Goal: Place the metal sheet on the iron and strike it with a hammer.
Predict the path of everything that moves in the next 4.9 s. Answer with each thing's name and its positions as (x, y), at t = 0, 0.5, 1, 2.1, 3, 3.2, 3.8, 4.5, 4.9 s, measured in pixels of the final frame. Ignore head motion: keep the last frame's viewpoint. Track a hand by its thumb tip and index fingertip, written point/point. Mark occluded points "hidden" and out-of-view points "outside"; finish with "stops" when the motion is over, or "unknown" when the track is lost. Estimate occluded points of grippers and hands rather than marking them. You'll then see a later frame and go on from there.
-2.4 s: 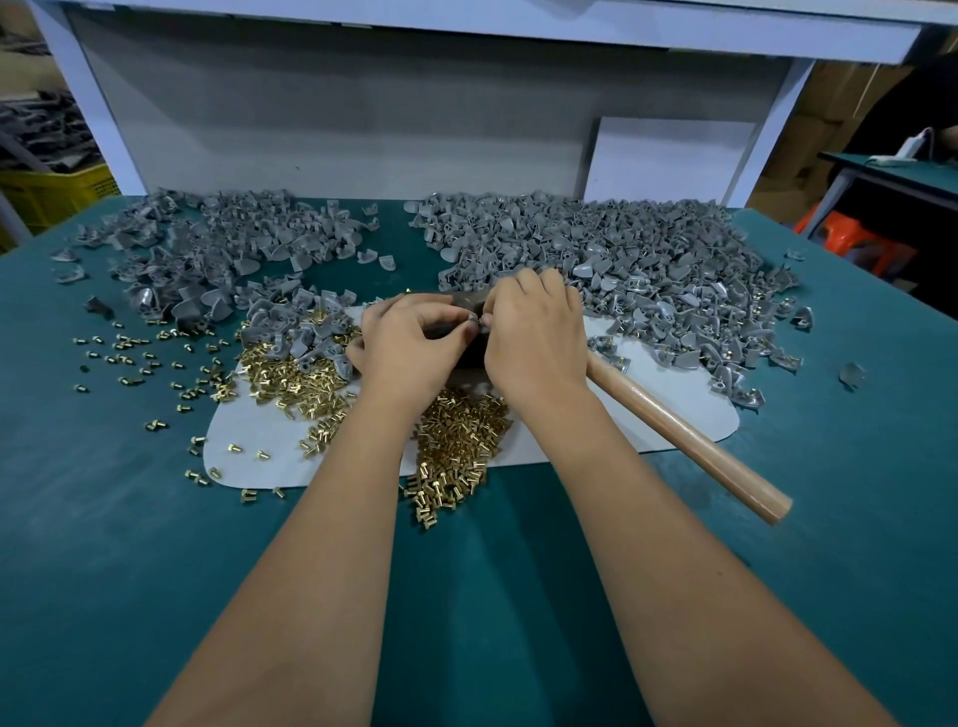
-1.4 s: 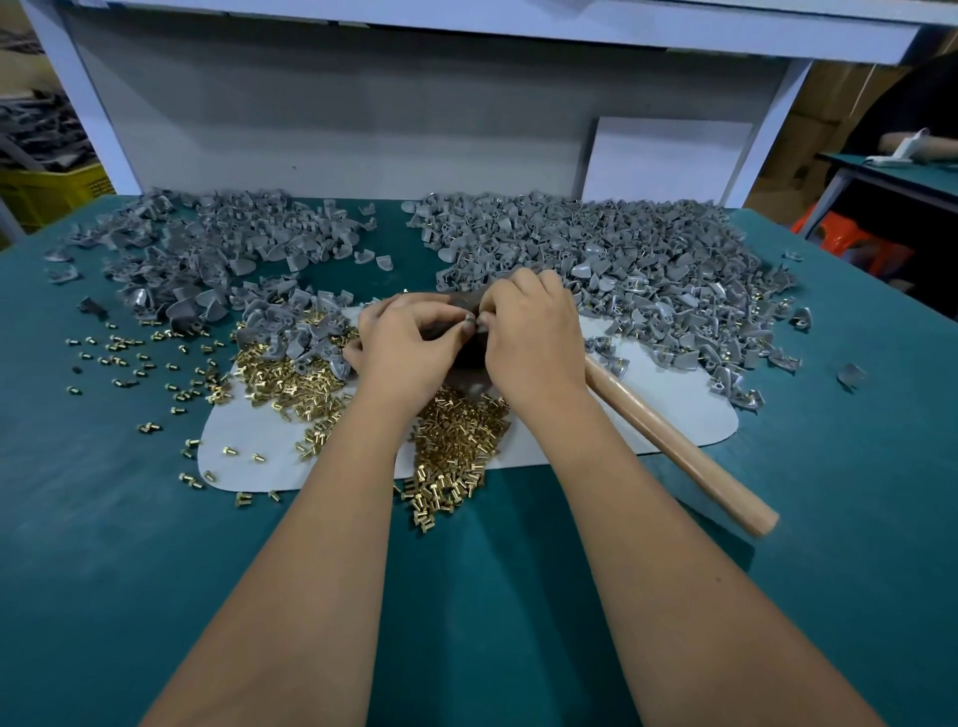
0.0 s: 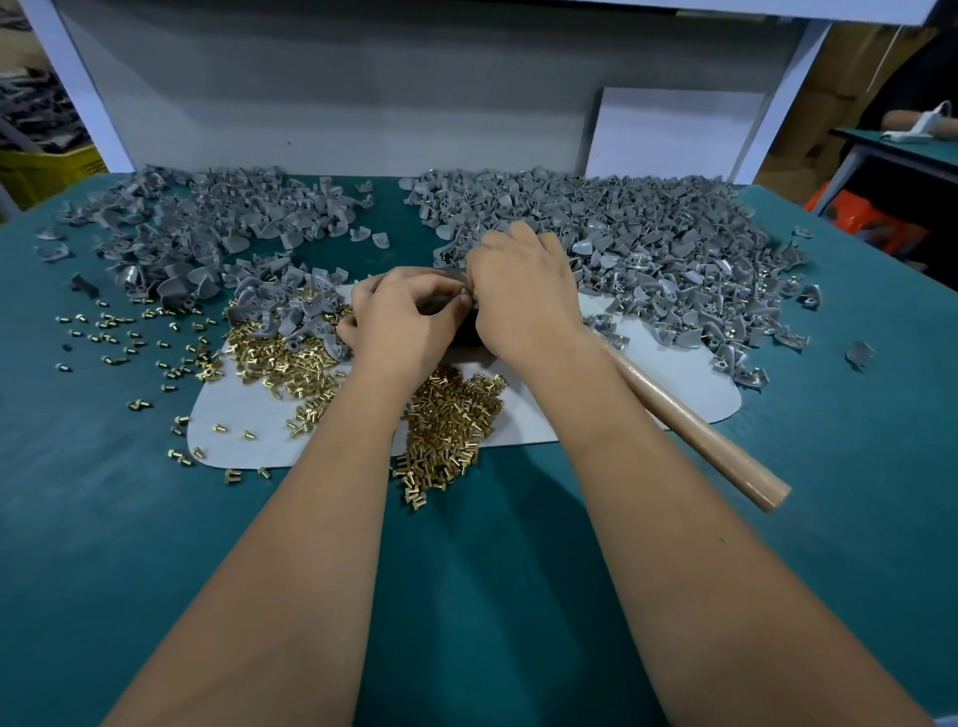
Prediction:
hammer with wooden handle: (629, 375) (633, 372) (637, 363) (664, 381) (664, 381) (664, 381) (664, 381) (664, 381) (665, 373)
right hand: (484, 283)/(470, 274) (528, 291)/(543, 269) (575, 300)/(572, 267) (487, 277)/(482, 282) (479, 281)/(481, 289) (478, 282)/(481, 291) (478, 284)/(479, 293) (486, 266)/(479, 292) (602, 287)/(621, 287)

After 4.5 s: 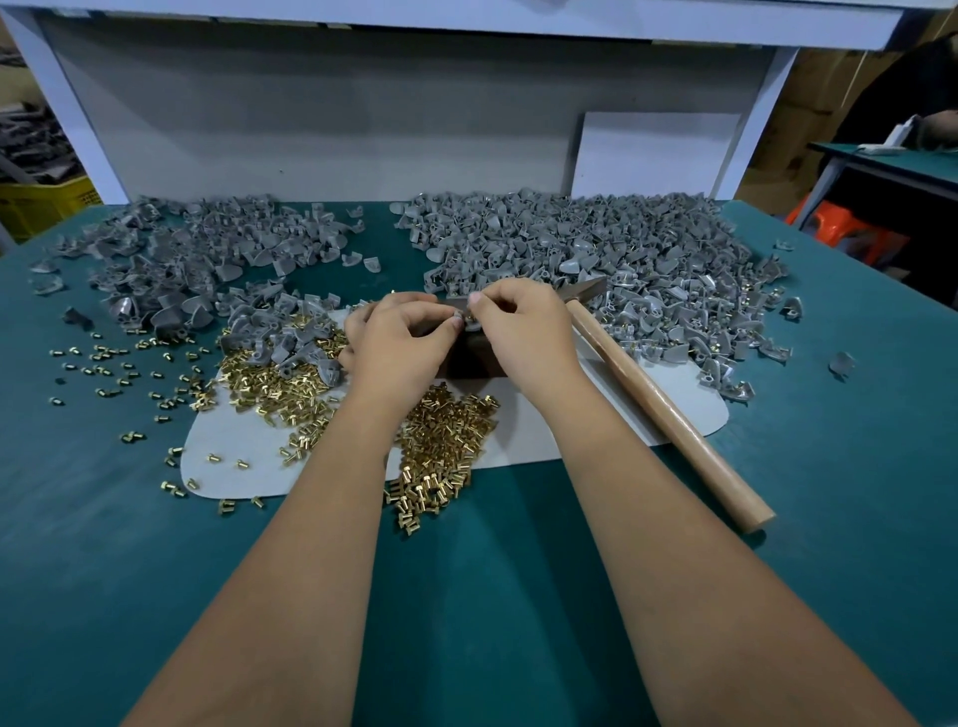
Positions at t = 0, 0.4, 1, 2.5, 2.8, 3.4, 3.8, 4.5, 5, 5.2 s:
hammer with wooden handle: (651, 397) (652, 390) (647, 345) (657, 400) (652, 414) stops
right hand: (474, 290)/(468, 314) (588, 307)/(607, 306) (590, 303)/(587, 268) (602, 339)/(608, 327) (470, 311)/(465, 306) (471, 311)/(468, 316) (468, 306)/(460, 314) (482, 305)/(467, 306) (482, 299)/(465, 299) (469, 303)/(463, 311)

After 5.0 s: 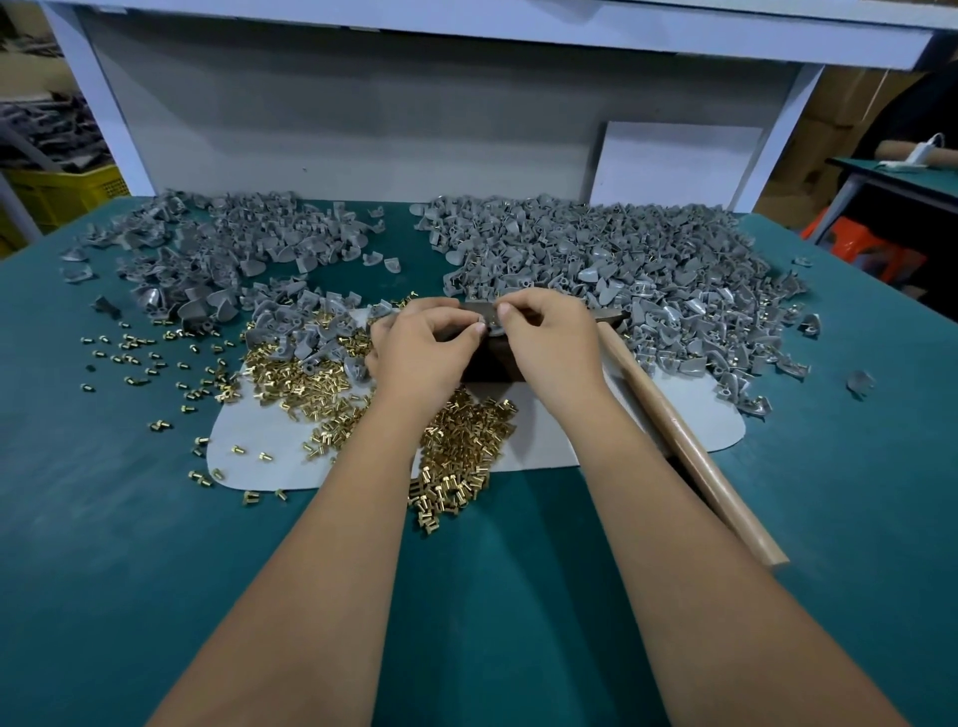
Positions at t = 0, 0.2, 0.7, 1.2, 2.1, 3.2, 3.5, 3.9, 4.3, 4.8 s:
hammer with wooden handle: (675, 427) (675, 427) (675, 427) (675, 427) (679, 383) (646, 422) (648, 416) (645, 426) (667, 408) (671, 435)
right hand: (504, 304)/(487, 305) (490, 308)/(484, 316) (499, 313)/(490, 323) (513, 293)/(500, 288) (627, 332)/(642, 311) (571, 361)/(548, 269) (566, 369)/(549, 272) (565, 363)/(539, 266) (601, 349)/(592, 258) (612, 374)/(614, 364)

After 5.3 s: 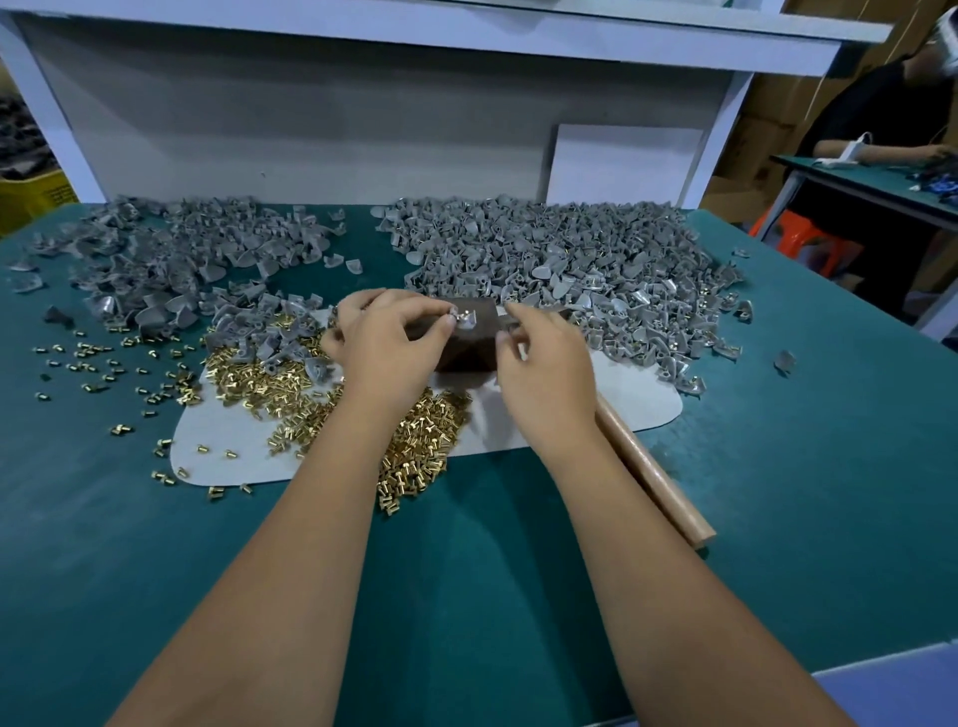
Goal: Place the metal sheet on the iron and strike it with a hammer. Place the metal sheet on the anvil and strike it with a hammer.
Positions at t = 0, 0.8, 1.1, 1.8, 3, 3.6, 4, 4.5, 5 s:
small gray metal piece: hidden hidden hidden (327, 318) (433, 323) (445, 317) (452, 321) (450, 319) (442, 321)
left hand: (450, 310)/(455, 303) (336, 334)/(342, 296) (318, 348)/(338, 325) (300, 330)/(323, 291) (396, 289)/(412, 292) (430, 327)/(437, 287) (442, 316)/(451, 304) (436, 320)/(443, 314) (425, 312)/(434, 308)
right hand: (503, 328)/(505, 298) (458, 281)/(470, 239) (394, 344)/(377, 332) (345, 410)/(353, 410) (471, 309)/(463, 289) (469, 316)/(458, 283) stops

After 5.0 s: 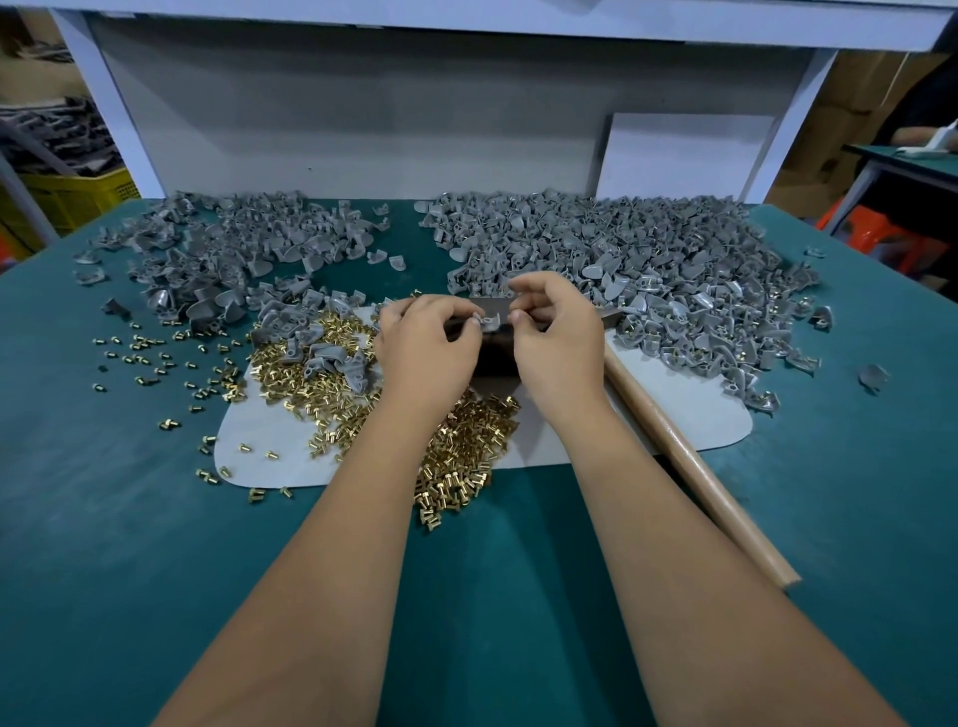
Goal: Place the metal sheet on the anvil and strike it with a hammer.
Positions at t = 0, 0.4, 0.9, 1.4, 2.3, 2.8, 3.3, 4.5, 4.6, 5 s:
right hand: (520, 321)/(505, 287) (498, 322)/(489, 285) (497, 317)/(488, 276) (491, 317)/(487, 316) (493, 311)/(490, 321) (521, 294)/(499, 299) (496, 313)/(488, 317) (519, 287)/(502, 314) (515, 290)/(496, 310) (493, 316)/(488, 318)

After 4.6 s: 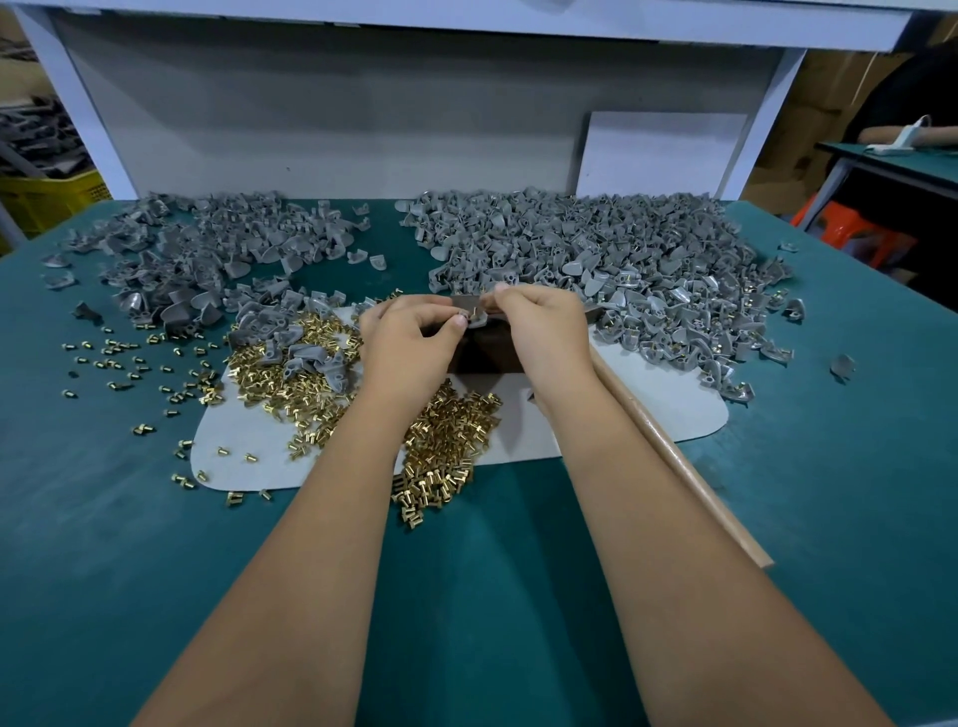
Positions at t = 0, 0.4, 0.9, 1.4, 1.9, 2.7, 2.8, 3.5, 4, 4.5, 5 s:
hammer with wooden handle: (653, 429) (653, 429) (653, 429) (653, 422) (673, 397) (650, 343) (653, 384) (640, 350) (643, 373) (638, 367) (639, 390)
right hand: (495, 287)/(476, 307) (473, 313)/(468, 315) (475, 312)/(469, 315) (570, 310)/(573, 316) (607, 342)/(632, 315) (558, 293)/(523, 193) (555, 323)/(502, 240) (548, 312)/(497, 218) (563, 311)/(523, 216) (577, 333)/(526, 234) (551, 330)/(494, 244)

